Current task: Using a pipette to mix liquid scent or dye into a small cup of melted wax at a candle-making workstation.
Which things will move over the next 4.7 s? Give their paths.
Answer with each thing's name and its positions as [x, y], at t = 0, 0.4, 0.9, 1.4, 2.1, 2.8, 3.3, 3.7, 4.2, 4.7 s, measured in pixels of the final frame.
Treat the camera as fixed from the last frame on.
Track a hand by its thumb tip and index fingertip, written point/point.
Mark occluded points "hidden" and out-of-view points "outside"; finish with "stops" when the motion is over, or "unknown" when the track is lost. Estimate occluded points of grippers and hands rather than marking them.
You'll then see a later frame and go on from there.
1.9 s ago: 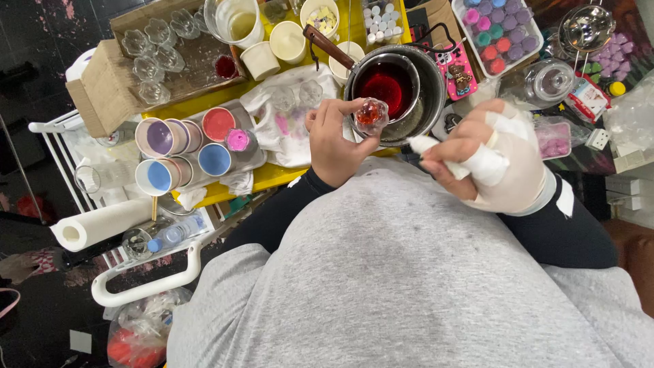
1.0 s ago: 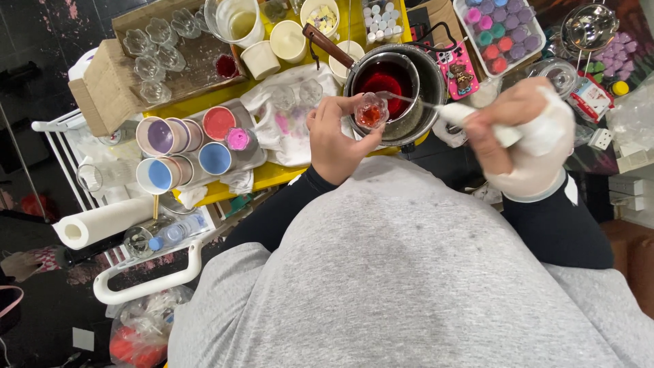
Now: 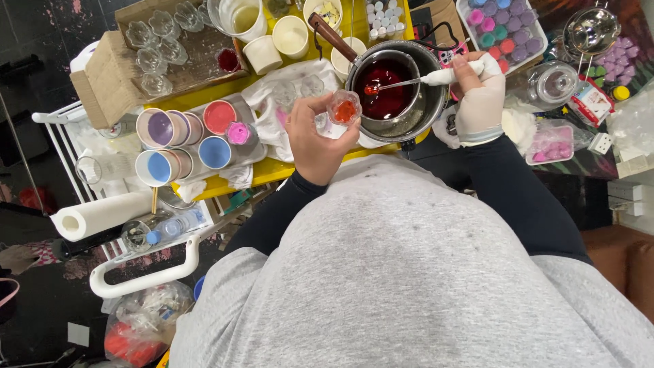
small flower-shaped glass cup: [344, 108] [354, 96] [382, 87] [366, 91] [361, 108] [378, 94] [366, 96] [366, 106] [378, 106] [381, 99]
thin metal spoon with white handle: [430, 79] [454, 67] [445, 93] [459, 70] [446, 70] [436, 103] [459, 71] [440, 76] [463, 67] [455, 96]
left hand: [355, 122]/[329, 100] [363, 112]/[346, 83] [389, 108]/[371, 74] [376, 108]/[354, 80] [370, 124]/[349, 99] [387, 112]/[367, 85] [377, 113]/[357, 86] [375, 123]/[356, 99] [383, 124]/[369, 95] [387, 114]/[371, 85]
right hand: [460, 58]/[459, 61] [496, 46]/[494, 52] [465, 96]/[475, 102] [492, 58]/[496, 60] [484, 49]/[483, 53] [450, 110]/[465, 111] [494, 57]/[492, 63] [470, 54]/[468, 57] [513, 43]/[510, 54] [483, 97]/[490, 102]

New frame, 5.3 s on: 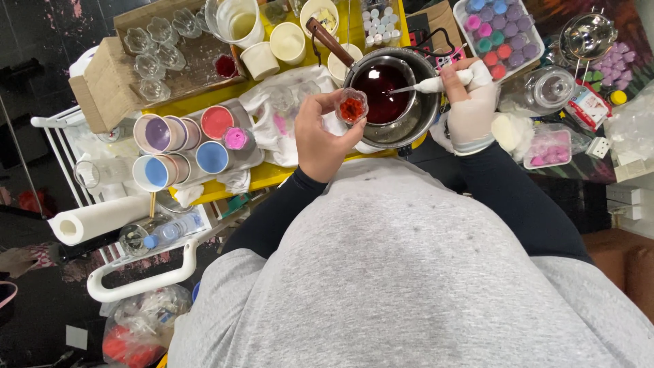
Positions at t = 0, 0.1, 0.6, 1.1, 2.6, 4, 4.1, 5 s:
small flower-shaped glass cup: [352, 106] [348, 108] [357, 107] [371, 106] [369, 92] [352, 106] [350, 106] [369, 102]
thin metal spoon with white handle: [426, 86] [424, 85] [451, 75] [431, 110] [455, 78] [433, 82] [439, 79] [453, 95]
left hand: [360, 121]/[340, 96] [357, 122]/[336, 99] [365, 123]/[344, 98] [379, 120]/[361, 94] [377, 109]/[357, 82] [361, 119]/[339, 95] [361, 119]/[338, 98] [377, 114]/[357, 90]
right hand: [447, 68]/[449, 71] [451, 66]/[453, 69] [502, 56]/[499, 61] [448, 117]/[457, 116] [497, 56]/[495, 63] [465, 64]/[463, 70] [474, 61]/[472, 66] [486, 97]/[490, 99]

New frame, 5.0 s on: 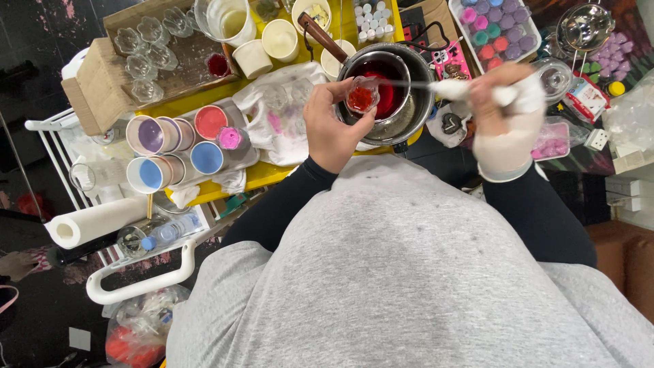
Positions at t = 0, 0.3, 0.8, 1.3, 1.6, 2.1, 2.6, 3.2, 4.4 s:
small flower-shaped glass cup: [362, 96] [352, 95] [347, 100] [347, 99] [369, 96] [369, 99] [354, 98] [348, 106] [357, 105]
thin metal spoon with white handle: [445, 88] [438, 76] [422, 81] [444, 67] [442, 85] [482, 84] [423, 80] [441, 69] [434, 82]
left hand: [370, 109]/[349, 85] [361, 108]/[338, 84] [357, 113]/[333, 90] [357, 114]/[334, 89] [376, 116]/[358, 84] [377, 117]/[358, 89] [364, 113]/[342, 89] [359, 122]/[337, 97] [366, 121]/[346, 97]
right hand: [478, 89]/[482, 91] [460, 60]/[463, 65] [447, 60]/[447, 64] [492, 41]/[487, 53] [478, 70]/[480, 72] [524, 76]/[526, 83] [441, 61]/[445, 64] [484, 45]/[482, 52] [455, 68]/[461, 70]

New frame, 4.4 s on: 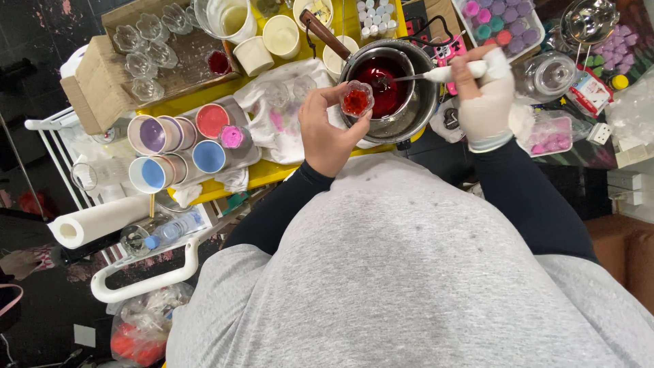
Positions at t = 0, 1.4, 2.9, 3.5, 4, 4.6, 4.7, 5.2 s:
small flower-shaped glass cup: [357, 99] [376, 101] [373, 107] [386, 100] [373, 103] [369, 108] [372, 107] [392, 101]
thin metal spoon with white handle: [434, 75] [439, 109] [465, 80] [454, 94] [451, 75] [459, 71] [467, 67] [465, 93]
left hand: [366, 115]/[346, 91] [380, 121]/[368, 91] [382, 120]/[361, 97] [394, 115]/[373, 91] [383, 115]/[360, 95] [381, 120]/[356, 99] [383, 119]/[357, 97] [402, 115]/[379, 90]
right hand: [456, 61]/[462, 62] [463, 114]/[471, 117] [503, 57]/[502, 60] [477, 95]/[484, 98] [472, 57]/[478, 62] [496, 44]/[493, 50] [509, 37]/[508, 44] [495, 81]/[499, 79]

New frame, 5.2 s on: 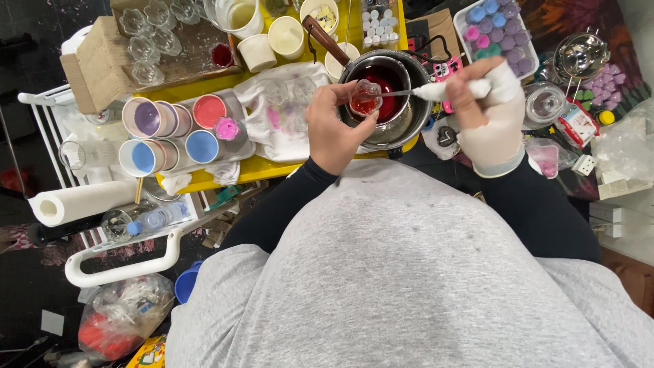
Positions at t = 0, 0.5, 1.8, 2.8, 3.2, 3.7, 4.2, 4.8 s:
small flower-shaped glass cup: [365, 98] [360, 101] [362, 94] [349, 100] [339, 103] [357, 97] [359, 100] [341, 105]
thin metal spoon with white handle: [427, 92] [451, 80] [440, 78] [423, 81] [421, 78] [443, 76] [452, 85] [415, 83]
left hand: [373, 113]/[353, 86] [369, 115]/[348, 89] [371, 110]/[350, 84] [359, 112]/[336, 90] [350, 116]/[325, 94] [365, 112]/[344, 87] [368, 113]/[346, 88] [352, 117]/[327, 96]
right hand: [453, 82]/[457, 81] [482, 62]/[484, 69] [478, 58]/[478, 67] [441, 62]/[445, 65] [452, 56]/[451, 61] [487, 49]/[488, 55] [486, 81]/[498, 86] [433, 62]/[436, 68]

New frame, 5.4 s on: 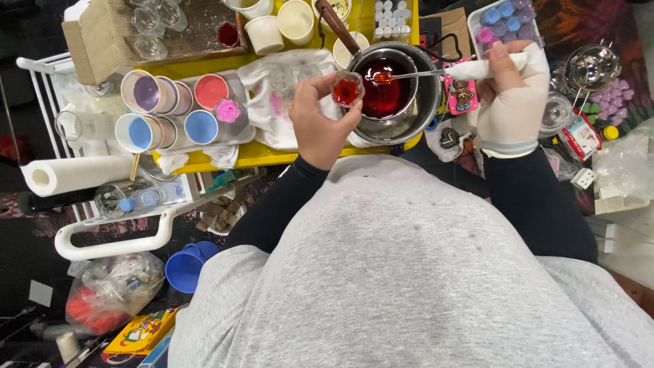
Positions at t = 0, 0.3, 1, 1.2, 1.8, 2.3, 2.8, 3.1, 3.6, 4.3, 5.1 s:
small flower-shaped glass cup: [346, 90] [375, 93] [366, 96] [357, 95] [348, 93] [373, 97] [363, 96] [356, 94] [349, 94] [375, 99] [358, 97]
thin metal spoon with white handle: [453, 71] [450, 89] [444, 81] [427, 80] [449, 75] [434, 98] [443, 84] [426, 88] [444, 80] [440, 104] [432, 85]
left hand: [356, 104]/[334, 80] [383, 110]/[363, 82] [374, 110]/[354, 84] [368, 109]/[345, 84] [358, 106]/[334, 82] [379, 112]/[361, 85] [370, 110]/[351, 84] [366, 108]/[345, 84] [360, 106]/[336, 82] [381, 117]/[363, 86] [369, 110]/[347, 88]
right hand: [504, 48]/[499, 61] [484, 76]/[487, 80] [469, 68]/[474, 75] [447, 65]/[451, 68] [493, 54]/[492, 62] [455, 96]/[460, 94] [468, 70]/[473, 76] [446, 70]/[450, 74] [483, 60]/[482, 66] [459, 110]/[467, 105] [454, 68]/[456, 71]

